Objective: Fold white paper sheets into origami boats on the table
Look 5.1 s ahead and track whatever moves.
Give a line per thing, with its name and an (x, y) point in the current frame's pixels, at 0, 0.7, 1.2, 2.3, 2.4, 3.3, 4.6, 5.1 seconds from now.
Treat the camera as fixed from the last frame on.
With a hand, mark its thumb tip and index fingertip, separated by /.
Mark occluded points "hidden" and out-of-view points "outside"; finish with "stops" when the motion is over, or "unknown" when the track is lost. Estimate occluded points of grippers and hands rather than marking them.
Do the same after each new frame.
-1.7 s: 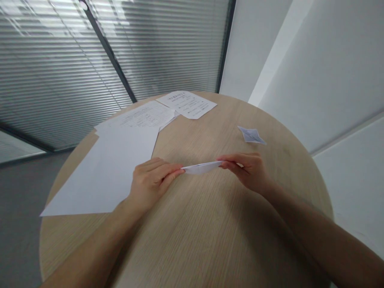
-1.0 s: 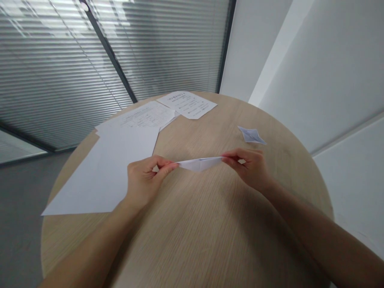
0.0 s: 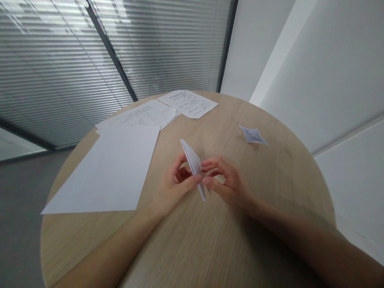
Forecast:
folded white origami paper: (194, 166) (201, 173) (202, 177) (201, 180) (201, 181) (203, 184) stops
left hand: (202, 175)/(198, 157) (209, 185)/(203, 156) (194, 178)/(203, 159) (191, 180)/(194, 173) (193, 183)/(195, 174) (192, 191)/(202, 178) (199, 189)/(197, 187) (200, 194)/(206, 192)
right hand: (201, 180)/(201, 169) (200, 181)/(197, 161) (209, 177)/(200, 162) (213, 181)/(201, 173) (212, 185)/(202, 175) (211, 192)/(206, 188) (216, 187)/(222, 190) (214, 191)/(220, 190)

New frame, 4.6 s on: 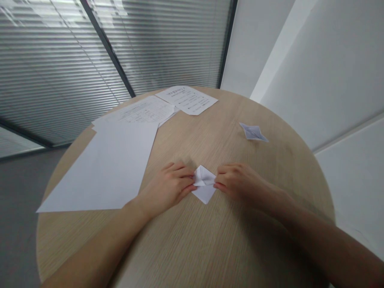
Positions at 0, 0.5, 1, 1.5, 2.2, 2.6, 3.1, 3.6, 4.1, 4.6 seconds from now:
folded white origami paper: (204, 184) (203, 182) (203, 182) (203, 184) (205, 181) (205, 181) (207, 182) (206, 182) (202, 178) (200, 172)
left hand: (198, 187)/(196, 184) (199, 191)/(205, 190) (202, 195)/(204, 196) (198, 186)/(191, 187) (193, 175)/(187, 181) (193, 174)/(190, 174) (192, 179)/(209, 168) (195, 176)/(205, 165) (195, 170)/(199, 170) (191, 176)/(197, 178)
right hand: (215, 185)/(221, 188) (213, 188)/(219, 188) (212, 190)/(217, 187) (215, 183)/(217, 187) (215, 172)/(218, 177) (214, 171)/(218, 174) (218, 167)/(222, 170) (214, 176)/(211, 170) (212, 173)/(213, 172) (214, 170)/(212, 178)

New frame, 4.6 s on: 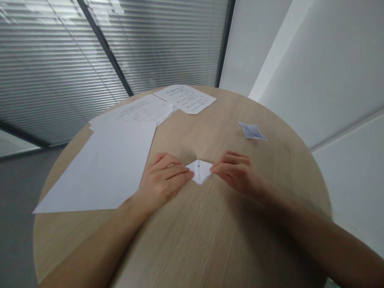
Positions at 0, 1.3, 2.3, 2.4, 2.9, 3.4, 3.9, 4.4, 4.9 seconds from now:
left hand: (190, 175)/(196, 177) (196, 180)/(196, 171) (188, 166)/(187, 168) (188, 166)/(186, 169) (188, 167)/(185, 169) (182, 168)/(184, 172) (182, 173)/(182, 180) (186, 183)/(190, 180) (193, 203)/(200, 184)
right hand: (213, 169)/(211, 177) (202, 172)/(199, 163) (208, 167)/(207, 166) (209, 166)/(208, 166) (201, 163)/(208, 165) (209, 167)/(209, 171) (209, 175)/(210, 181) (212, 180)/(213, 187) (213, 185)/(209, 184)

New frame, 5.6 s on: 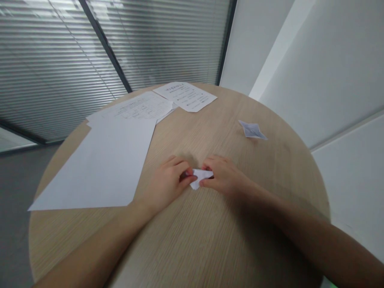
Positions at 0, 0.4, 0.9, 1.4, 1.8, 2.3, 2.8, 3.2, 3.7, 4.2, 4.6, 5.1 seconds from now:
folded white origami paper: (199, 177) (198, 170) (194, 170) (198, 172) (200, 171) (197, 166) (195, 175) (193, 170) (193, 165) (183, 179) (189, 164) (190, 161)
left hand: (193, 176)/(192, 175) (187, 171)/(193, 171) (187, 172)/(194, 170) (190, 172)/(195, 173) (194, 172)/(197, 174) (193, 171)/(193, 174) (202, 182)/(195, 181) (190, 166)/(182, 169) (186, 163)/(186, 158) (172, 158)/(180, 167) (183, 158)/(178, 158) (196, 169)/(185, 166)
right hand: (200, 182)/(203, 174) (202, 170)/(204, 172) (200, 175)/(195, 176) (200, 174)/(200, 173) (198, 175)/(198, 173) (200, 171)/(203, 174) (198, 172)/(202, 172) (191, 188)/(190, 177) (196, 182)/(203, 188) (192, 190)/(197, 194) (198, 179)/(206, 186) (193, 183)/(195, 176)

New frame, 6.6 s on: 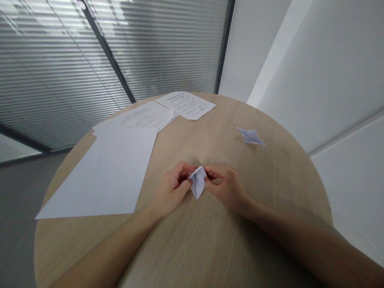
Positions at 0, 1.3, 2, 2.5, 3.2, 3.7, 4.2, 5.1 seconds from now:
left hand: (192, 180)/(196, 176) (192, 191)/(198, 182) (200, 193)/(198, 187) (198, 178)/(194, 184) (193, 175)/(186, 181) (192, 181)/(188, 183) (195, 186)/(191, 189) (196, 181)/(190, 183)
right hand: (205, 180)/(195, 178) (209, 187)/(200, 186) (205, 189)/(209, 187) (203, 180)/(209, 184) (204, 175)/(212, 182) (204, 180)/(205, 179) (204, 188)/(207, 191) (207, 183)/(210, 185)

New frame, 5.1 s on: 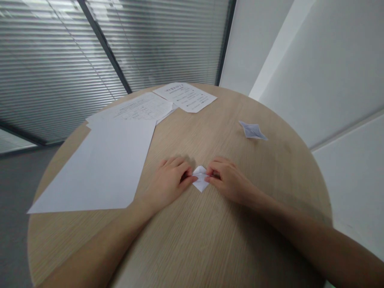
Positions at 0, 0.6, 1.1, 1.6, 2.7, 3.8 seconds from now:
folded white origami paper: (200, 178) (197, 170) (196, 172) (193, 169) (190, 172) (198, 171)
left hand: (196, 176)/(189, 178) (197, 177)/(201, 175) (198, 178)/(200, 179) (194, 175)/(194, 175) (192, 166)/(186, 167) (188, 169)/(187, 171)
right hand: (207, 177)/(210, 179) (203, 177)/(201, 175) (202, 182)/(203, 180) (200, 177)/(206, 172) (196, 173)/(201, 166) (200, 167)/(196, 165)

